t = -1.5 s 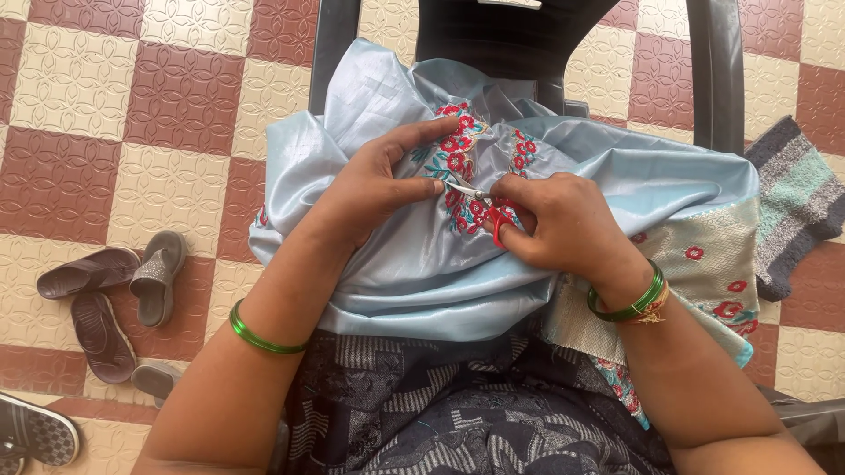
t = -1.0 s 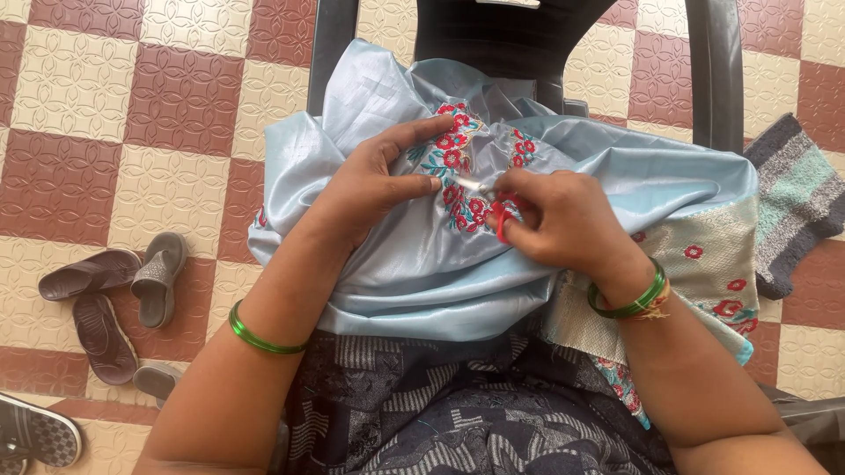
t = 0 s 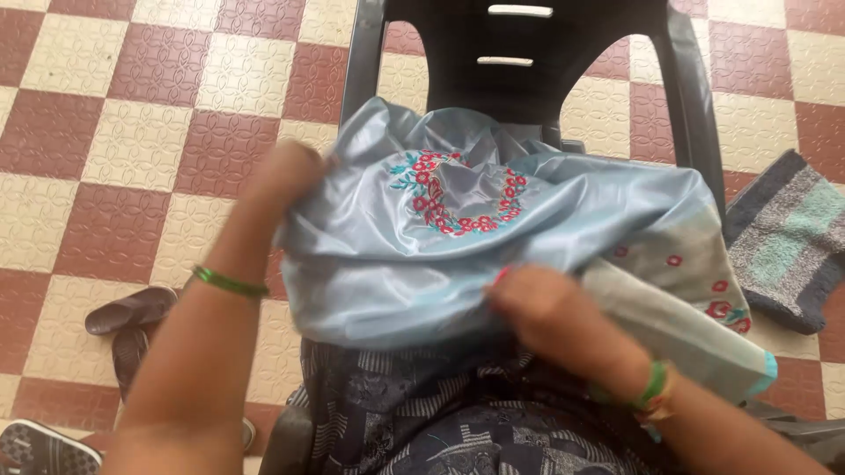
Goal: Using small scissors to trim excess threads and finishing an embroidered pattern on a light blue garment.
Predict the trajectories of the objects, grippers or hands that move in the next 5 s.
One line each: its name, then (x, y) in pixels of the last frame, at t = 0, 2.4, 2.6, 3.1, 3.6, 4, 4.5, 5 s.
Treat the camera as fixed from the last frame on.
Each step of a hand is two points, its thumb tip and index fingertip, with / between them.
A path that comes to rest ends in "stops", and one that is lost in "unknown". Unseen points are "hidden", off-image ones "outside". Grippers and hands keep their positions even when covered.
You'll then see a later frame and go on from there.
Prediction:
small red-handled scissors: (500, 278) (601, 322) (607, 329) (554, 314) outside outside (594, 265) (447, 397)
light blue embroidered satin garment: (495, 231) (481, 306) (484, 313) (491, 330) (489, 326) (486, 320) (487, 329) (478, 332)
left hand: (332, 162)/(316, 178) outside outside/(603, 459) (344, 311)/(317, 289) (310, 302)/(293, 315) (386, 322)/(377, 283) (361, 329)/(323, 298) (340, 308)/(335, 297)
right hand: (505, 305)/(496, 296) (594, 334)/(600, 322) (603, 339)/(604, 321) (534, 323)/(535, 281) outside outside (581, 259)/(581, 248) (464, 409)/(457, 382)

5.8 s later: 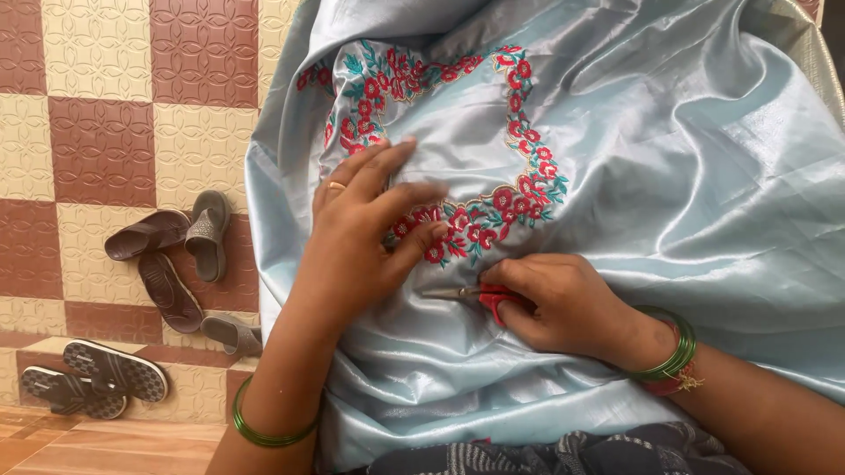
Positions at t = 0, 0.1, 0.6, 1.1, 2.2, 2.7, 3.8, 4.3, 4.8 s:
small red-handled scissors: (481, 294) (501, 273) (496, 244) (522, 208) (571, 197) (511, 241) (487, 238) (506, 246) (562, 170)
left hand: (432, 219)/(427, 192) (442, 231)/(440, 185) (459, 247)/(449, 171) (456, 246)/(448, 170) (454, 249)/(443, 170) (396, 177)/(388, 180) (448, 265)/(423, 154) stops
right hand: (497, 309)/(491, 287) (503, 293)/(500, 267) (514, 264)/(521, 247) (528, 233)/(540, 220) (550, 202)/(564, 190) (513, 263)/(535, 236) (498, 259)/(510, 234) (521, 260)/(531, 237) (553, 199)/(571, 186)

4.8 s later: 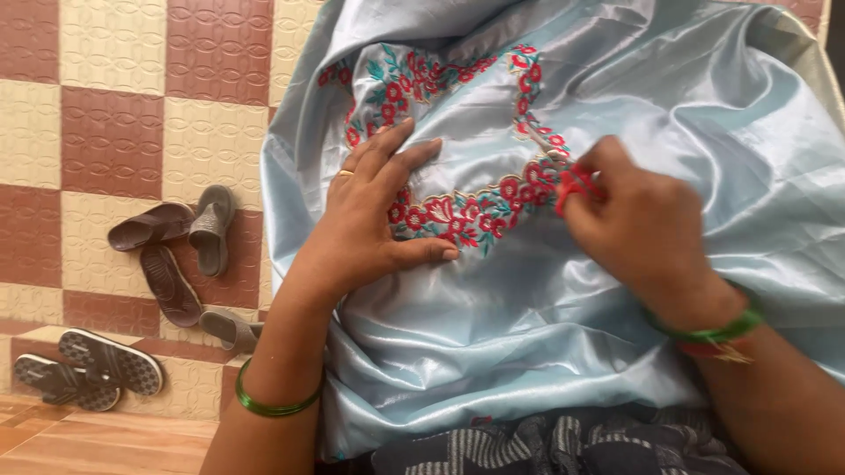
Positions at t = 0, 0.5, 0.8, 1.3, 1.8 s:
small red-handled scissors: (565, 172) (505, 237) (528, 214) (516, 238) (542, 239)
right hand: (556, 199)/(573, 186) (520, 252)/(529, 234) (533, 232)/(542, 213) (527, 259)/(536, 236) (544, 249)/(547, 227)

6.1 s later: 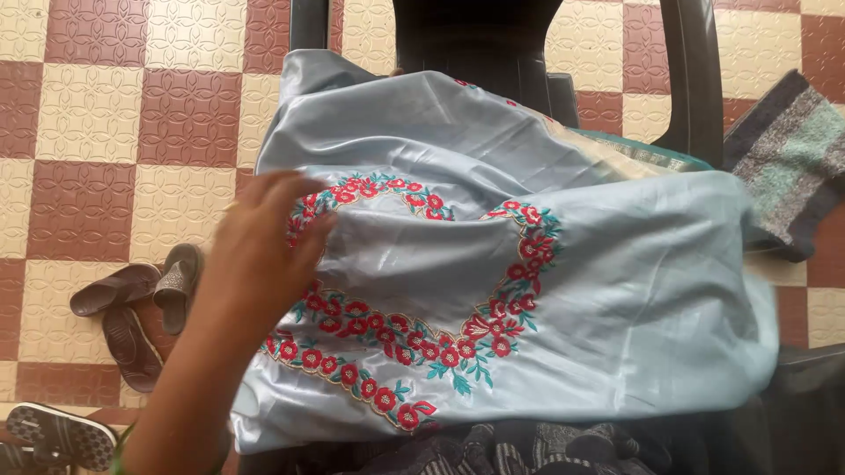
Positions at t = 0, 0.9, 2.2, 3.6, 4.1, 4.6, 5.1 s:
small red-handled scissors: hidden (507, 341) (564, 239) (552, 244) (551, 248) (592, 222) (647, 159)
light blue embroidered satin garment: (495, 264) (500, 263) (469, 265) (456, 273) (458, 272) stops

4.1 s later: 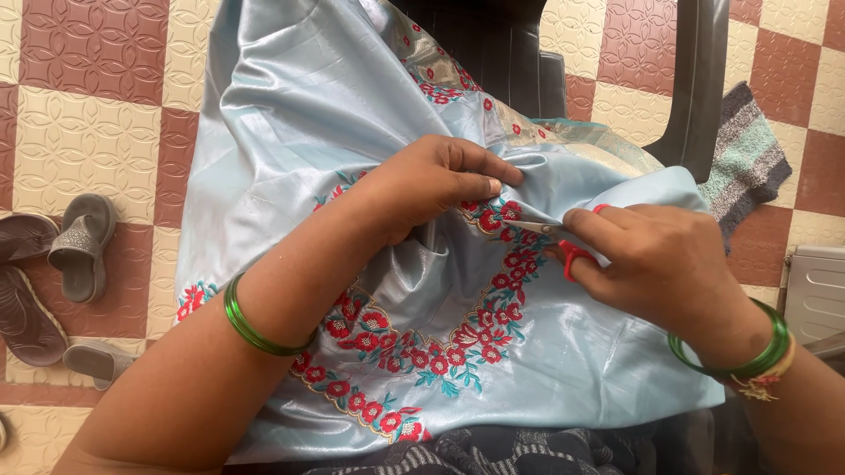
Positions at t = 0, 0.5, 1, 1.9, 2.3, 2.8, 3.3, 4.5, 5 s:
small red-handled scissors: (560, 236) (609, 215) (679, 158) (546, 244) (545, 238) (545, 227) (544, 237) (569, 230) (553, 235)
light blue embroidered satin garment: (456, 251) (457, 249) (462, 246) (485, 240) stops
left hand: (495, 190)/(516, 183) (497, 186)/(520, 176) (498, 150)/(520, 159) (506, 209)/(544, 155) (510, 203)/(550, 146) (519, 204)/(543, 153) (515, 209)/(540, 160) (508, 211)/(538, 155) (496, 213)/(536, 152)
right hand: (571, 252)/(578, 234) (591, 225)/(605, 202) (673, 154)/(640, 133) (545, 268)/(560, 242) (542, 261)/(556, 236) (547, 247)/(558, 221) (521, 257)/(548, 249) (541, 248)/(572, 228) (527, 255)/(557, 236)

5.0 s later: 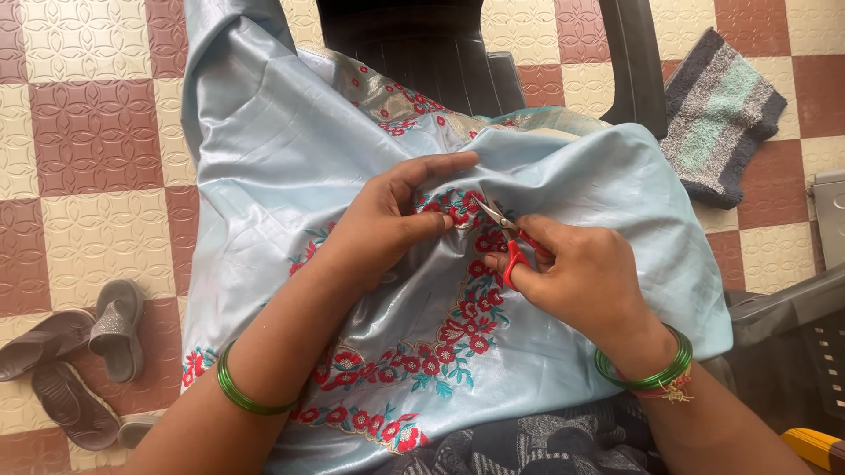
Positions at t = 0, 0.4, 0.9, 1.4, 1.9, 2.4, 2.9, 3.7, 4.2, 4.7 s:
small red-handled scissors: (511, 235) (537, 212) (627, 154) (502, 250) (499, 248) (513, 239) (568, 227) (493, 256) (507, 216) (645, 180)
light blue embroidered satin garment: (442, 253) (441, 254) (440, 252) (442, 258) (441, 258) (440, 255) (440, 259) (416, 269) (407, 272) (447, 263)
left hand: (447, 228)/(472, 162) (448, 229)/(476, 162) (428, 204)/(468, 168) (461, 225)/(468, 165) (461, 225)/(471, 168) (460, 221)/(467, 166) (418, 158)/(461, 152) (394, 197)/(439, 176) (394, 177)/(441, 177) (311, 145)/(303, 117)
right hand: (490, 260)/(517, 235) (515, 230)/(533, 206) (598, 156)/(576, 142) (487, 276)/(509, 252) (489, 269)/(506, 254) (499, 261)/(506, 238) (550, 235)/(548, 213) (480, 273)/(498, 244) (507, 231)/(502, 210) (632, 197)/(656, 167)

